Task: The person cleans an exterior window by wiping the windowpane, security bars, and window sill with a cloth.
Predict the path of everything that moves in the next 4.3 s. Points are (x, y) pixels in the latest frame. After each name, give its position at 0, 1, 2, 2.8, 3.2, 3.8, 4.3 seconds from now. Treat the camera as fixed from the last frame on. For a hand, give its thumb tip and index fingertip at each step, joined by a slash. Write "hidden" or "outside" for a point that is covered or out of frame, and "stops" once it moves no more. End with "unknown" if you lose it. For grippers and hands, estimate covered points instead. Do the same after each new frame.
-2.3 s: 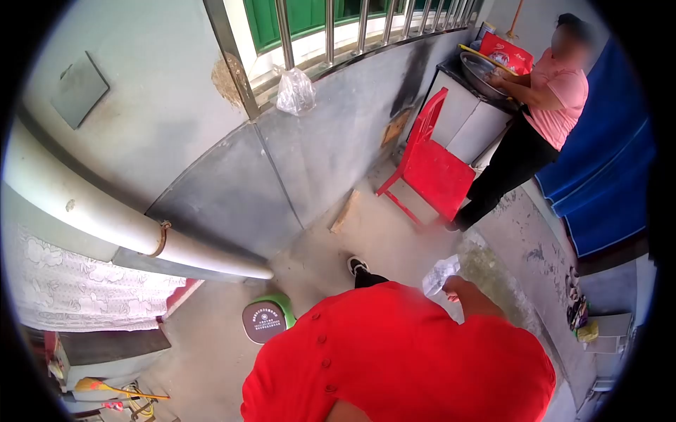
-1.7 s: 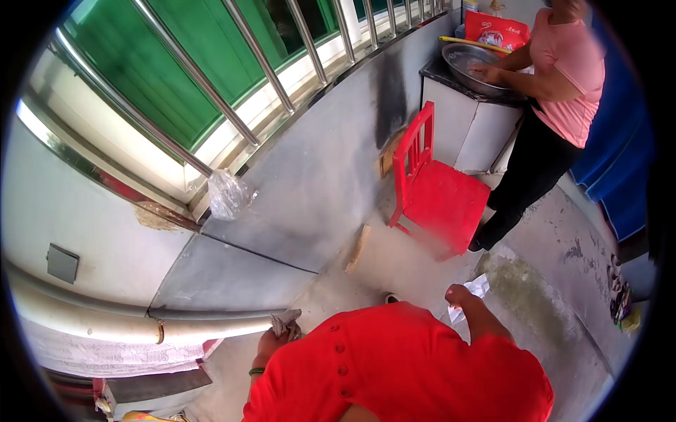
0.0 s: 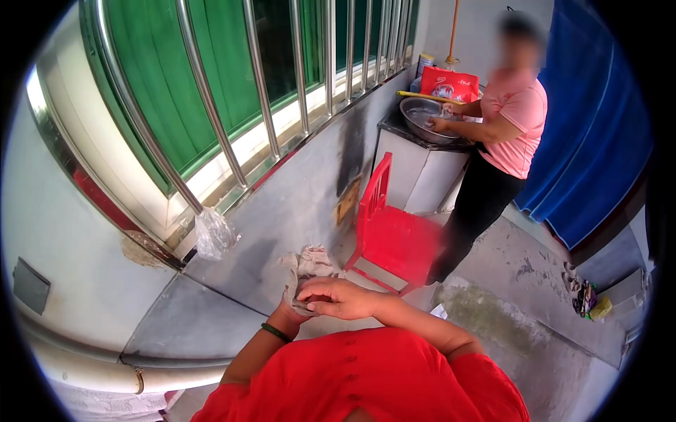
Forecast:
white cloth with red pattern: (306, 270) (280, 302) (170, 109) outside (223, 129) (192, 152) (166, 175)
left hand: (329, 298)/(329, 281) (286, 303)/(281, 302) (199, 115)/(179, 95) (204, 8)/outside (221, 145)/(223, 135) (112, 15)/(100, 11) (190, 175)/(169, 168)
right hand: (313, 304)/(307, 296) (344, 104)/(347, 94) (317, 72)/(318, 69) (323, 69)/(324, 67) (320, 70)/(322, 64) stops

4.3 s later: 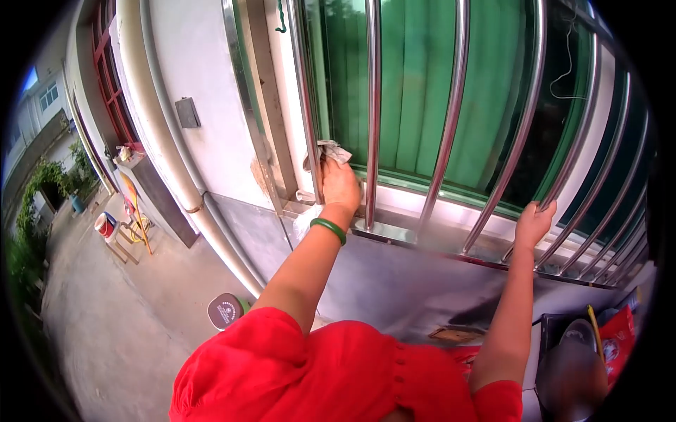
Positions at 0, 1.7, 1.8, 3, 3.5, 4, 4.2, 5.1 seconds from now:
white cloth with red pattern: (328, 156) hidden hidden hidden (284, 188) (285, 155) (336, 126) outside
left hand: (346, 175)/(335, 154) outside (288, 7)/(273, 3) unknown
right hand: (536, 202)/(548, 198) (537, 210)/(540, 209) (537, 209)/(540, 208) unknown

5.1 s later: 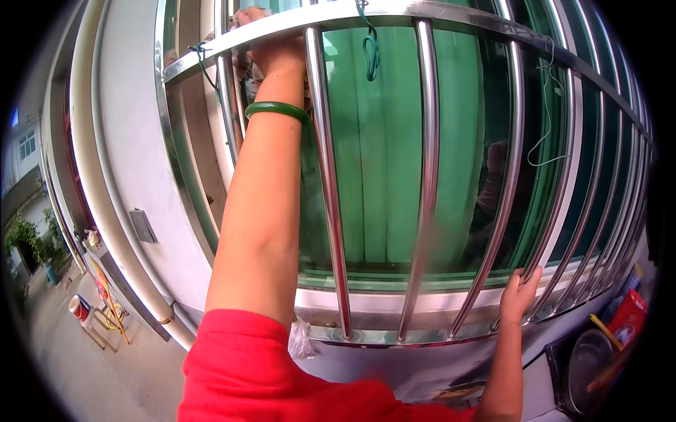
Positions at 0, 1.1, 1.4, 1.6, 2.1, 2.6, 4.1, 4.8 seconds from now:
white cloth with red pattern: (254, 61) (362, 43) outside (364, 1) (419, 21) outside (368, 170) (336, 329)
left hand: (274, 21)/(261, 14) (410, 62)/(438, 45) (370, 25)/(375, 7) outside (455, 34)/(478, 25) outside (371, 195)/(413, 184) (305, 268)/(322, 254)

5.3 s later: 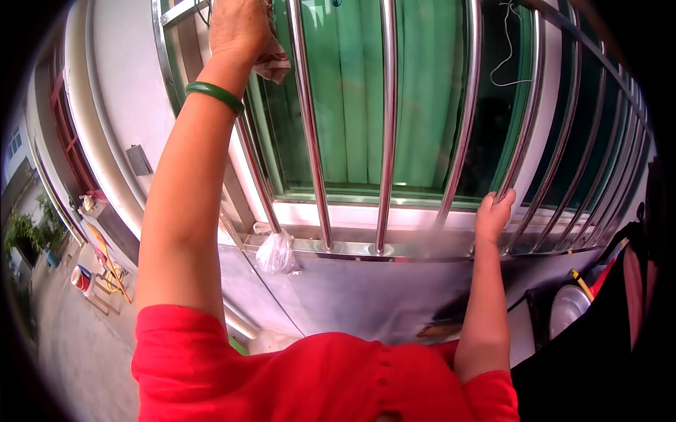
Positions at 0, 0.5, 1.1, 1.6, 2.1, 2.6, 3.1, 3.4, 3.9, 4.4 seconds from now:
white cloth with red pattern: (271, 55) (299, 108) (315, 182) (337, 105) (355, 12) (375, 78) (366, 156) (375, 231) (424, 43) outside
left hand: (252, 2)/outside (311, 105)/(301, 86) (297, 126)/(307, 101) (371, 111)/(360, 83) outside (425, 76)/(454, 67) (370, 193)/(397, 176) (371, 215)/(378, 184) (439, 87)/(441, 50) outside

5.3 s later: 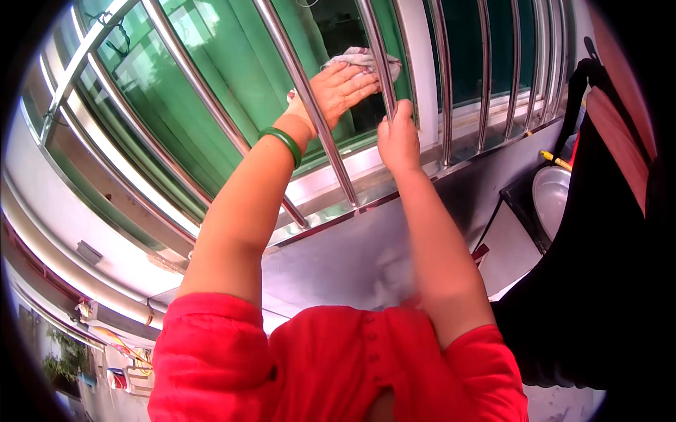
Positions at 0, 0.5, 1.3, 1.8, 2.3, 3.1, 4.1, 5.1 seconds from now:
white cloth with red pattern: (359, 65) (346, 132) (298, 260) (400, 227) outside outside (379, 51) (405, 86)
left hand: (345, 100)/(377, 83) (338, 158)/(363, 148) (287, 213)/(302, 204) (175, 176)/(145, 152) (163, 152)/(153, 122) (172, 159)/(174, 139) (172, 163)/(172, 145) (183, 145)/(191, 133)
right hand: (386, 122)/(397, 111) (384, 120)/(396, 110) (366, 261)/(359, 259) (426, 223)/(430, 189) (387, 3)/outside outside (368, 50)/(368, 12) (395, 84)/(399, 54)

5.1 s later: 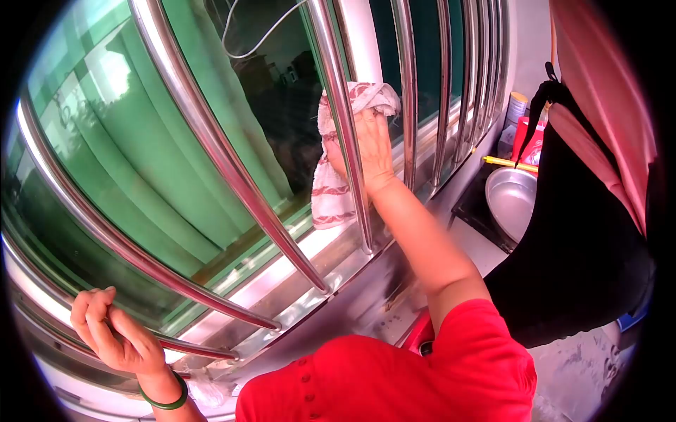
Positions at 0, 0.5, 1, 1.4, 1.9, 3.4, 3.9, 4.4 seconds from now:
white cloth with red pattern: (346, 142) (339, 115) (332, 90) (359, 214) (353, 214) (360, 270) (315, 271) (321, 332)

